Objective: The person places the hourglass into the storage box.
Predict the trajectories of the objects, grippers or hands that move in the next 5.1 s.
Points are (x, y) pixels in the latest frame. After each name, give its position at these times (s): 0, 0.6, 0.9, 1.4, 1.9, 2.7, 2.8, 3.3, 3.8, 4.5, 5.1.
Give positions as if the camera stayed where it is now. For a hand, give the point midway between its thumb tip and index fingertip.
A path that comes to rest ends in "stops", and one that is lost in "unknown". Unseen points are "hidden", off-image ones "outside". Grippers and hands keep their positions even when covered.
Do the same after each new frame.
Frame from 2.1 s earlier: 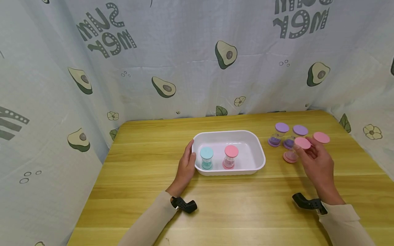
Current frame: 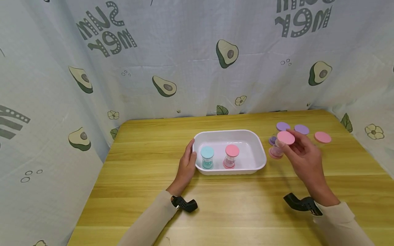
pink hourglass: (281, 145) (274, 146) (271, 147) (265, 147) (263, 148) (256, 151) (256, 152) (254, 154) stops
right hand: (293, 138) (285, 139) (282, 139) (275, 140) (272, 141) (266, 145) (266, 145) (266, 147) (264, 149) stops

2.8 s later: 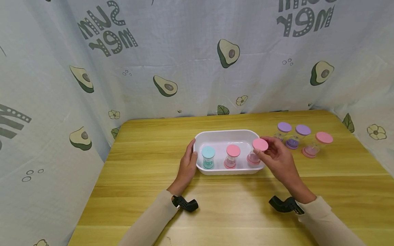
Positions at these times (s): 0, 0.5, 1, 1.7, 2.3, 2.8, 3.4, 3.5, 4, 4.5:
right hand: (267, 145) (267, 148) (265, 150) (265, 151) (264, 151) (264, 150) (264, 148) (264, 147) (274, 143) (284, 140)

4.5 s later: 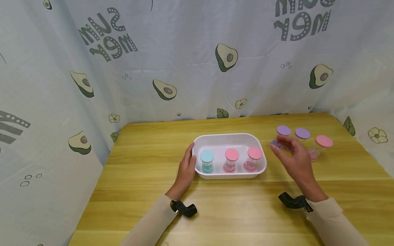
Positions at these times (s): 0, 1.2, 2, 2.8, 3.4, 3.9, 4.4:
right hand: (283, 143) (292, 129) (295, 126) (294, 127) (292, 127) stops

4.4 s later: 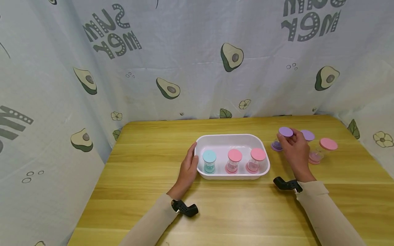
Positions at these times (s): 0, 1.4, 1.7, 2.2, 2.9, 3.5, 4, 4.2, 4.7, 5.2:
purple hourglass: (281, 139) (279, 132) (277, 131) (273, 130) (264, 129) (251, 130) (240, 132) (236, 134) (228, 135) (221, 138)
right hand: (295, 131) (291, 123) (289, 122) (285, 120) (276, 120) (260, 122) (248, 125) (244, 126) (235, 128) (227, 131)

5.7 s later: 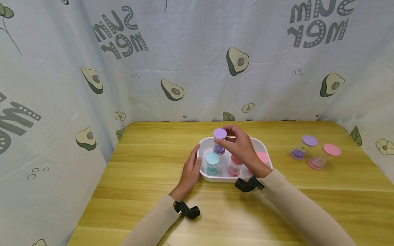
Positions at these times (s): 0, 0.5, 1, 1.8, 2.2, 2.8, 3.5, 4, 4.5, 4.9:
purple hourglass: (219, 141) (217, 140) (215, 141) (213, 144) (212, 146) stops
right hand: (226, 135) (225, 134) (223, 134) (220, 138) (219, 140) (218, 143) (218, 144) (218, 143) (218, 140) (218, 138)

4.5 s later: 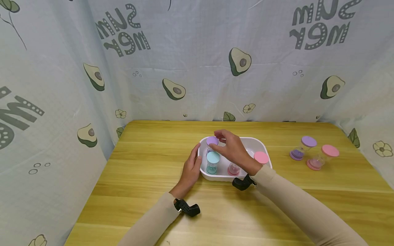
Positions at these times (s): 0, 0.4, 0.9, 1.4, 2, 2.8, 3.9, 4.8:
right hand: (219, 140) (219, 138) (230, 135) (259, 131) (300, 131) (317, 134) (338, 136) (346, 139)

